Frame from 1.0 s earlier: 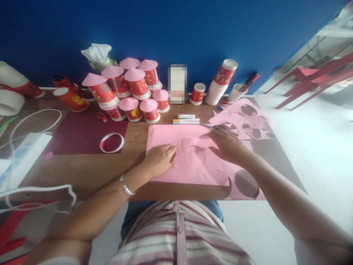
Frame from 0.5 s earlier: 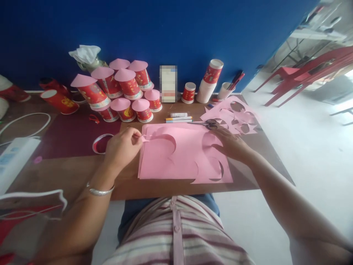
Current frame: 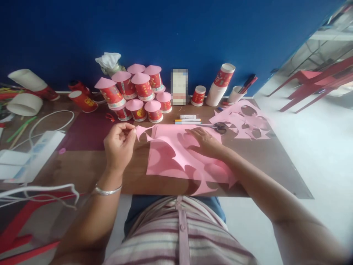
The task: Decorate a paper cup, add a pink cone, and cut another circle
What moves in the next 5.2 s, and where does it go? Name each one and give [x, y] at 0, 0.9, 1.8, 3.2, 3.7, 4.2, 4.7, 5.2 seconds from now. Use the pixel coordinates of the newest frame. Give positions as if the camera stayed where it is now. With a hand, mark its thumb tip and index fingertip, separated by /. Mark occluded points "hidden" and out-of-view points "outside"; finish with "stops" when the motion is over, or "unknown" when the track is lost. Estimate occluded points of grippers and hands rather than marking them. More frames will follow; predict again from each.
pink paper sheet with circular cutouts: [186, 153] [199, 143] [194, 101] [189, 152] stops
thin tape roll ring: [118, 139] [118, 139] [118, 139] [170, 135] [178, 141] [178, 142] stops
left hand: [136, 129]/[133, 128] [145, 157]/[150, 148] [180, 174]/[181, 180] [168, 145]/[167, 147] [173, 149]/[174, 139] [167, 159]/[172, 133] stops
right hand: [189, 147]/[184, 131] [206, 111]/[205, 113] [198, 79]/[199, 84] [191, 125]/[189, 127] [189, 131]/[186, 129] [180, 155]/[174, 133] [178, 155]/[172, 135] [182, 142]/[179, 129]

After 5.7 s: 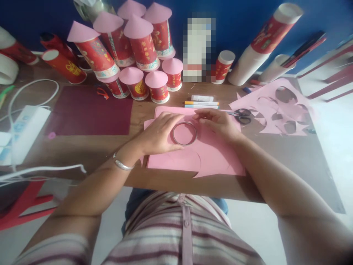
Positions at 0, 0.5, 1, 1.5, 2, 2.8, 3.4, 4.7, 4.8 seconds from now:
white marker with teal end: [203, 107] [203, 107] [203, 107] [203, 107] [201, 106] [193, 114] [209, 97] [224, 98] [224, 98]
light blue marker cap: [189, 106] [189, 106] [189, 106] [189, 106] [189, 106] [176, 113] [172, 114] [193, 106] [193, 106]
small pink paper scrap: [197, 120] [238, 104] hidden hidden hidden hidden hidden hidden hidden
left hand: [182, 146]/[187, 117] [186, 146]/[188, 121] [187, 146]/[189, 123] [186, 146]/[188, 123] [187, 146]/[189, 123] [176, 121]/[172, 101] [170, 116]/[169, 119] [186, 146]/[190, 127] [186, 145]/[190, 128]
right hand: [198, 120]/[194, 113] [243, 86]/[240, 86] [228, 100]/[222, 102] [217, 105]/[214, 109] [214, 107]/[212, 107] [205, 115]/[208, 114] [218, 94]/[215, 97] [222, 94]/[220, 95] [223, 95]/[220, 95]

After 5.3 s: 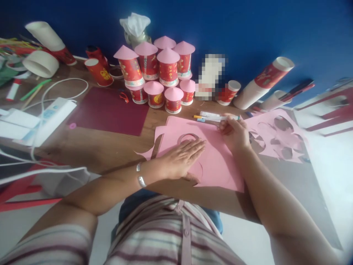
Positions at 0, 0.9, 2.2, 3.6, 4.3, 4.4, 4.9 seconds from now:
white marker with teal end: [223, 118] [181, 122] [190, 122] [218, 154] [222, 168] [241, 168] [251, 152]
left hand: [199, 183]/[204, 147] [200, 180]/[205, 148] [201, 182]/[206, 148] [198, 181]/[207, 148] [197, 182]/[206, 148] [198, 182]/[206, 148] [198, 163]/[207, 150]
right hand: [227, 116]/[225, 117] [173, 111]/[186, 120] [187, 113]/[194, 121] [219, 155]/[215, 154] [223, 171]/[219, 168] [241, 170]/[238, 166] [260, 155]/[252, 150]

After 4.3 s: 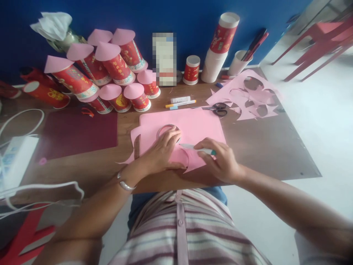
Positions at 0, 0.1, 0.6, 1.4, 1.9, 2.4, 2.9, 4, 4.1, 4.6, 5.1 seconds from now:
white marker with teal end: [198, 149] [211, 144] [213, 126] [198, 149] [185, 160] [177, 162] [152, 160] [154, 154] [156, 156] [173, 157] [186, 149]
left hand: [185, 170]/[184, 135] [185, 169]/[184, 135] [180, 152]/[185, 136] [164, 131]/[176, 122] [162, 138]/[176, 124] [165, 143]/[176, 130] [163, 142]/[176, 131] [162, 140]/[176, 131] [162, 141]/[177, 131] stops
right hand: [199, 152]/[195, 151] [212, 145]/[207, 143] [221, 125]/[214, 123] [199, 151]/[194, 150] [185, 163]/[178, 164] [177, 167]/[171, 166] [154, 173]/[152, 175] [155, 161]/[154, 162] [156, 163]/[155, 163] [174, 161]/[171, 161] [188, 151]/[184, 151]

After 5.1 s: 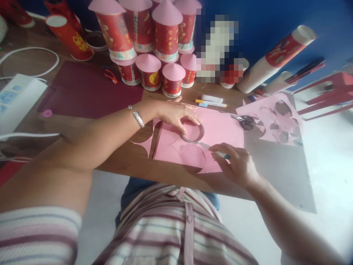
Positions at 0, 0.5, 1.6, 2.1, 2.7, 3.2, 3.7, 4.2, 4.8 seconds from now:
white marker with teal end: [213, 150] [239, 142] [243, 131] [227, 120] [189, 102] [183, 101] [180, 108] [178, 104] [196, 99]
left hand: [186, 136]/[200, 128] [186, 135]/[200, 127] [191, 106]/[202, 101] [199, 167]/[207, 156] [195, 164]/[201, 148] [193, 163]/[200, 148] stops
right hand: [215, 153]/[209, 152] [238, 146]/[235, 141] [250, 131]/[245, 130] [233, 110]/[234, 117] [182, 93]/[190, 98] [176, 96]/[185, 101] [173, 105]/[179, 110] [171, 100]/[180, 106] [192, 92]/[198, 102]

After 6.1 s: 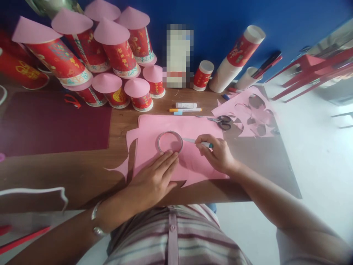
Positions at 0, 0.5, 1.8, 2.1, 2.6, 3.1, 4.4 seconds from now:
white marker with teal end: [197, 142] [222, 128] [199, 110] [198, 113] [194, 116] [189, 120] [189, 114]
left hand: [175, 179]/[179, 159] [175, 179]/[180, 159] [171, 115]/[172, 116] [175, 115]/[175, 117] [172, 115]/[171, 113] [172, 120]/[174, 122] [170, 115]/[173, 112]
right hand: [197, 143]/[196, 146] [225, 137]/[219, 133] [203, 112]/[202, 109] [203, 112]/[201, 113] [201, 114]/[202, 118] [199, 115]/[196, 120] [199, 114]/[195, 109]

